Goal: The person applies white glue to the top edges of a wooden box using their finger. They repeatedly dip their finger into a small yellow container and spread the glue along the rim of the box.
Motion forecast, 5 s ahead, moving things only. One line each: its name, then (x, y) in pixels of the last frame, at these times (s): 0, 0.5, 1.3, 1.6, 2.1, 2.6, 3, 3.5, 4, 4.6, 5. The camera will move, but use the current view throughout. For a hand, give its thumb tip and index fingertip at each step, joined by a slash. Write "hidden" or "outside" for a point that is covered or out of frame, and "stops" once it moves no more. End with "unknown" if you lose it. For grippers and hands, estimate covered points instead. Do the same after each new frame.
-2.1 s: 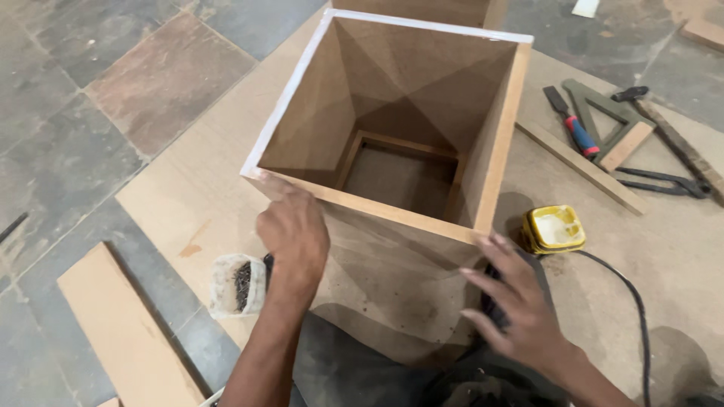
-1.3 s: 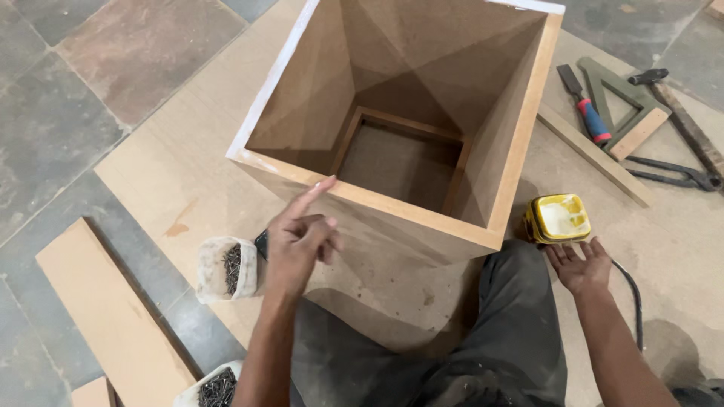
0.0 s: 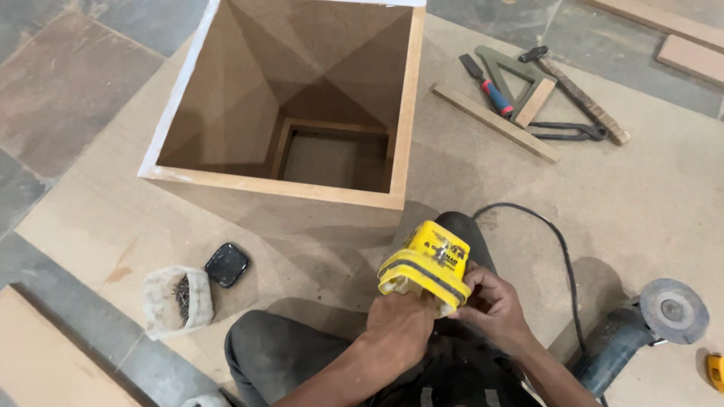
yellow glue container: (428, 267) (430, 271) (484, 190) (488, 195) stops
left hand: (419, 329)/(425, 309) (399, 333)/(409, 294) (225, 208)/(147, 173) (250, 225)/(175, 185) (269, 232)/(250, 212) (191, 221)/(156, 172) (232, 227)/(204, 174) (261, 248)/(234, 196) (191, 221)/(158, 172) (318, 246)/(304, 181) (324, 257)/(311, 216)
right hand: (452, 312)/(462, 294) (458, 302)/(464, 281) (495, 199)/(494, 193) (499, 214)/(508, 212) (438, 244)/(443, 233) (438, 246)/(441, 236) (439, 246)/(440, 238) (440, 377)/(425, 375) (410, 372)/(409, 371) (393, 350)/(388, 353) (408, 305)/(404, 291)

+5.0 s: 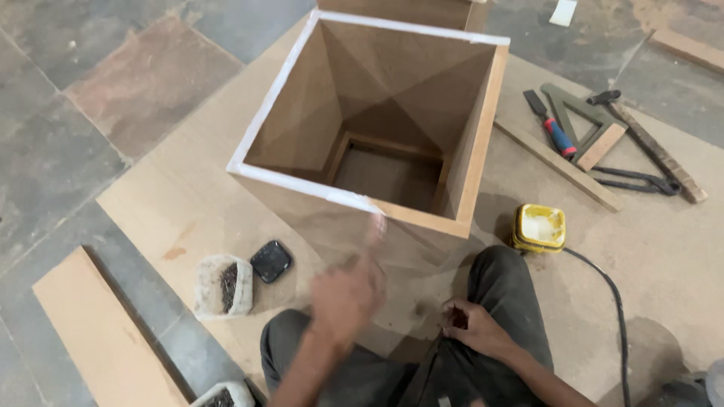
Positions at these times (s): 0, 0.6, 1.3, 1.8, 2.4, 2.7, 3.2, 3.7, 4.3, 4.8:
left hand: (375, 267)/(370, 226) (232, 204)/(233, 159) (283, 233)/(273, 186) (251, 211)/(228, 162) (261, 212)/(248, 164) (302, 225)/(291, 178) (407, 250)/(407, 193) (374, 239)/(364, 198) (362, 259)/(354, 203) (352, 230)/(361, 187)
right hand: (443, 328)/(440, 313) (446, 331)/(443, 322) (445, 331)/(443, 325) (441, 330)/(441, 324) (450, 315)/(447, 315) (446, 316)/(442, 317) (450, 312)/(446, 311) stops

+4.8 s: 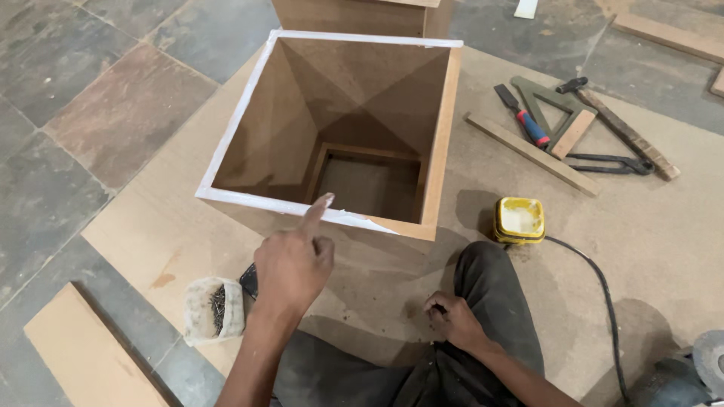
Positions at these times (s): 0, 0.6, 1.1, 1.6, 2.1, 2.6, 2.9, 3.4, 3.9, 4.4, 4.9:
left hand: (320, 241)/(326, 198) (328, 236)/(334, 210) (384, 254)/(396, 223) (405, 255)/(415, 220) (411, 281)/(416, 234) (390, 283)/(406, 234) (390, 301)/(401, 269) (273, 361)/(339, 304) (273, 374)/(338, 320) outside outside
right hand: (435, 312)/(429, 313) (435, 313)/(429, 312) (434, 312)/(430, 312) (434, 311)/(430, 310) (436, 311)/(430, 309) (435, 311)/(429, 310) (432, 311)/(427, 308) (406, 321)/(394, 316) (383, 319)/(373, 315) outside outside

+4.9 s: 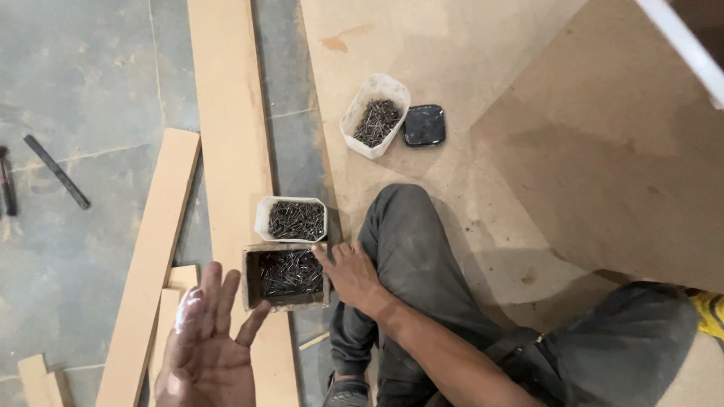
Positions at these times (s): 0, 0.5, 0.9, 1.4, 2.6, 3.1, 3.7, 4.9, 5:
left hand: (171, 356)/(191, 298) (201, 332)/(220, 267) (297, 293)/(304, 240) (651, 141)/outside (684, 249)/outside (695, 262)/outside (659, 219)/(692, 134) (714, 346)/outside (681, 342)/(693, 265)
right hand: (339, 273)/(314, 242) (336, 273)/(319, 245) (332, 282)/(324, 258) (586, 309)/(584, 295) (569, 290)/(567, 284) (575, 295)/(570, 285) (568, 295)/(566, 284) outside outside

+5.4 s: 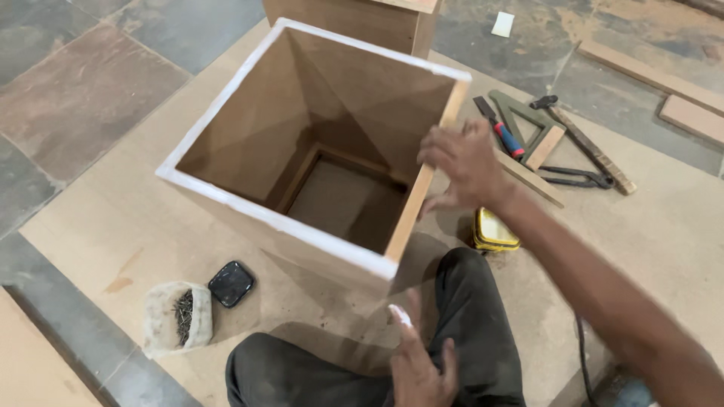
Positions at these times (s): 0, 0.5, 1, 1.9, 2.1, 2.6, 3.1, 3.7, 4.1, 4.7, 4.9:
yellow glue container: (496, 231) (496, 231) (496, 231) (496, 231) (506, 235) (474, 281) (444, 317) (461, 295) (498, 218) (498, 226) (498, 226)
open wooden box: (326, 156) (331, 172) (329, 154) (345, 143) stops
left hand: (444, 343)/(386, 307) (324, 315)/(260, 293) (270, 247)/(183, 212) (320, 285)/(282, 229) (338, 323)/(320, 274) (440, 353)/(446, 287) (432, 373)/(435, 354) (441, 374)/(448, 338) (264, 236)/(204, 197) (260, 240)/(216, 189) (264, 251)/(242, 203)
right hand: (417, 218)/(425, 159) (337, 261)/(352, 218) (284, 262)/(297, 199) (523, 248)/(509, 250) (523, 239)/(519, 237) (491, 316)/(500, 296) (462, 361)/(476, 347) (484, 322)/(487, 303) (518, 231)/(509, 222) (489, 264)/(500, 252) (427, 302)/(423, 291)

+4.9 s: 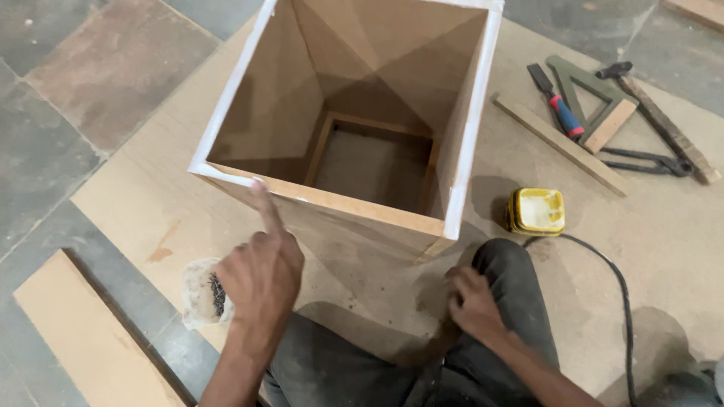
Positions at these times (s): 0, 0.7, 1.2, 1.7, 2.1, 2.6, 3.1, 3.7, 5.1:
left hand: (278, 238)/(256, 188) (230, 213)/(197, 162) (286, 220)/(245, 173) (239, 221)/(216, 167) (352, 244)/(331, 175) (293, 231)/(272, 183) (367, 250)/(340, 190) (375, 249)/(357, 196) (360, 284)/(365, 242)
right hand: (451, 294)/(448, 282) (433, 297)/(431, 292) (436, 298)/(432, 291) (435, 296)/(432, 291) (436, 297)/(435, 291) (435, 297)/(432, 292) (436, 297)/(435, 291) stops

